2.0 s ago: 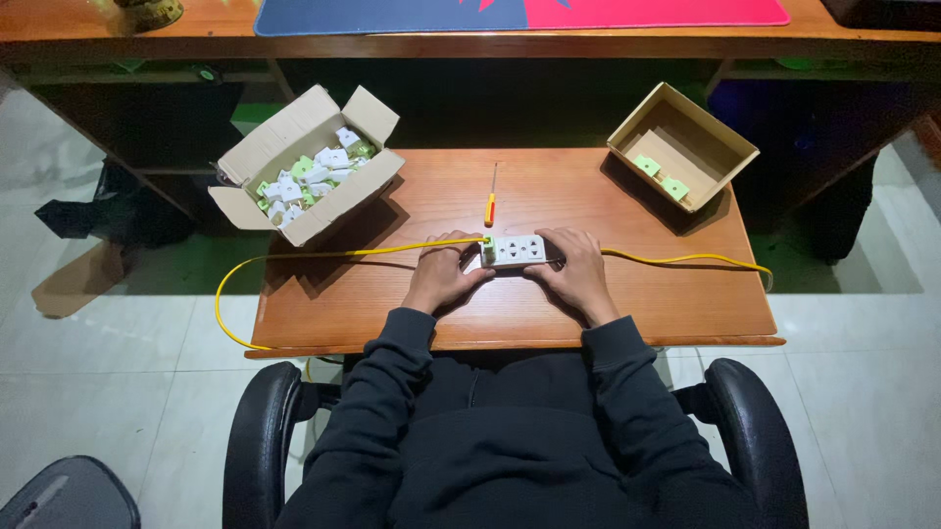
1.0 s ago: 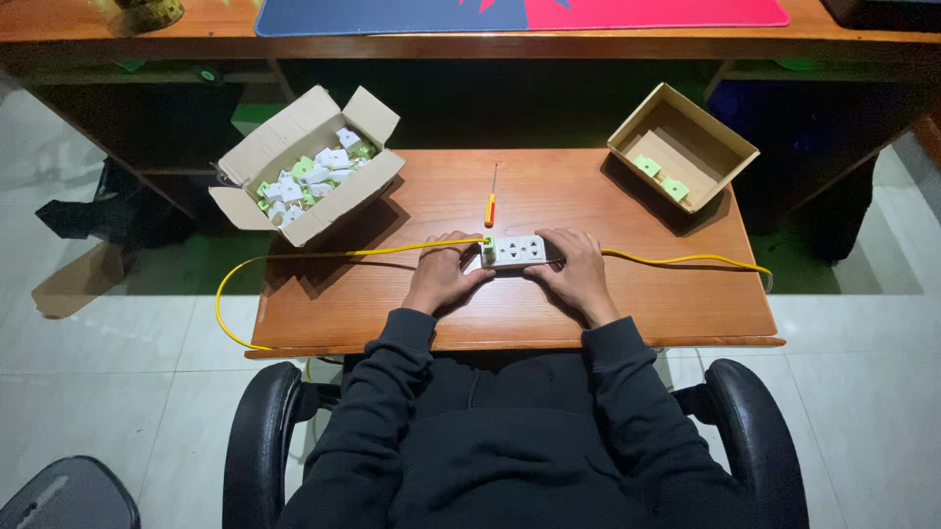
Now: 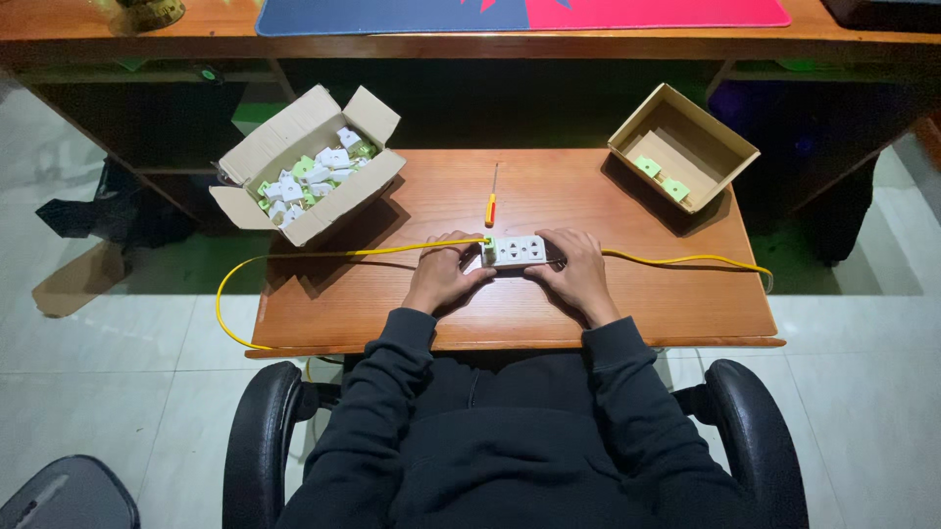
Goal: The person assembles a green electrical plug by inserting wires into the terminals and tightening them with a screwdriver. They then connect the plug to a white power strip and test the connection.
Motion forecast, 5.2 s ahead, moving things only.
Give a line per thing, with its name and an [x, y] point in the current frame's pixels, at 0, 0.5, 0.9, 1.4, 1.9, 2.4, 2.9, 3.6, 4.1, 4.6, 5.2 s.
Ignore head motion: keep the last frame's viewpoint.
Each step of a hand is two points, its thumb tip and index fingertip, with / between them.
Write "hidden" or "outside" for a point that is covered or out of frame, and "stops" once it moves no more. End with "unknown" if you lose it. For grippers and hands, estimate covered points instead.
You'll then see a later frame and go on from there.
green plug with yellow cable: [488, 248] [487, 245] [486, 247] [485, 246] [485, 243] [485, 223] [511, 239] [510, 244] stops
left hand: [491, 275]/[483, 239] [494, 262]/[491, 234] [489, 266]/[490, 238] [491, 260]/[489, 237] [491, 256]/[489, 237] [491, 218]/[481, 198] [517, 247]/[512, 224] [512, 252]/[513, 232] [516, 273]/[510, 224] [484, 277]/[487, 243] [484, 277]/[485, 242]

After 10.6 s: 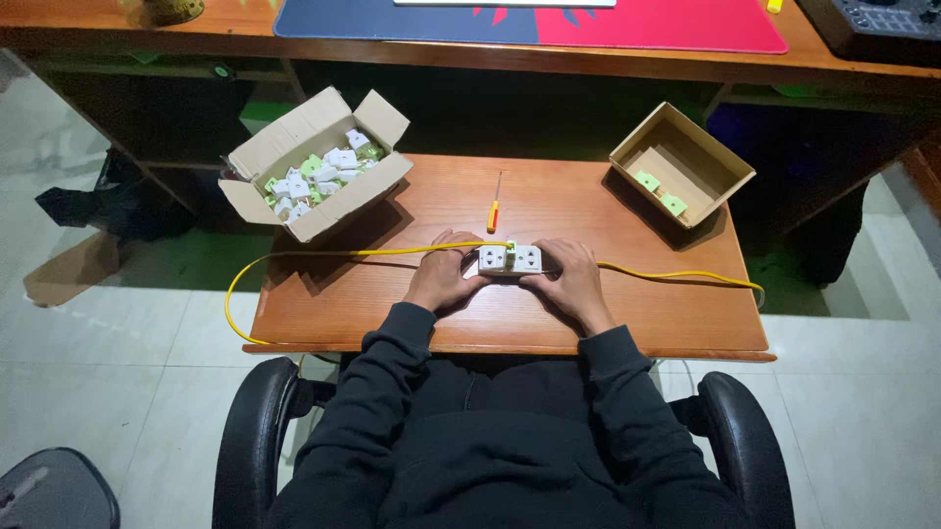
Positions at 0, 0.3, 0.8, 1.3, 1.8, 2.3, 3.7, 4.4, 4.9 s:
left hand: [485, 283]/[485, 246] [485, 283]/[486, 246] [483, 283]/[485, 246] [482, 281]/[484, 246] [482, 280]/[484, 246] [483, 284]/[484, 248] [496, 281]/[487, 244] [514, 265]/[511, 244] [519, 259]/[517, 240]

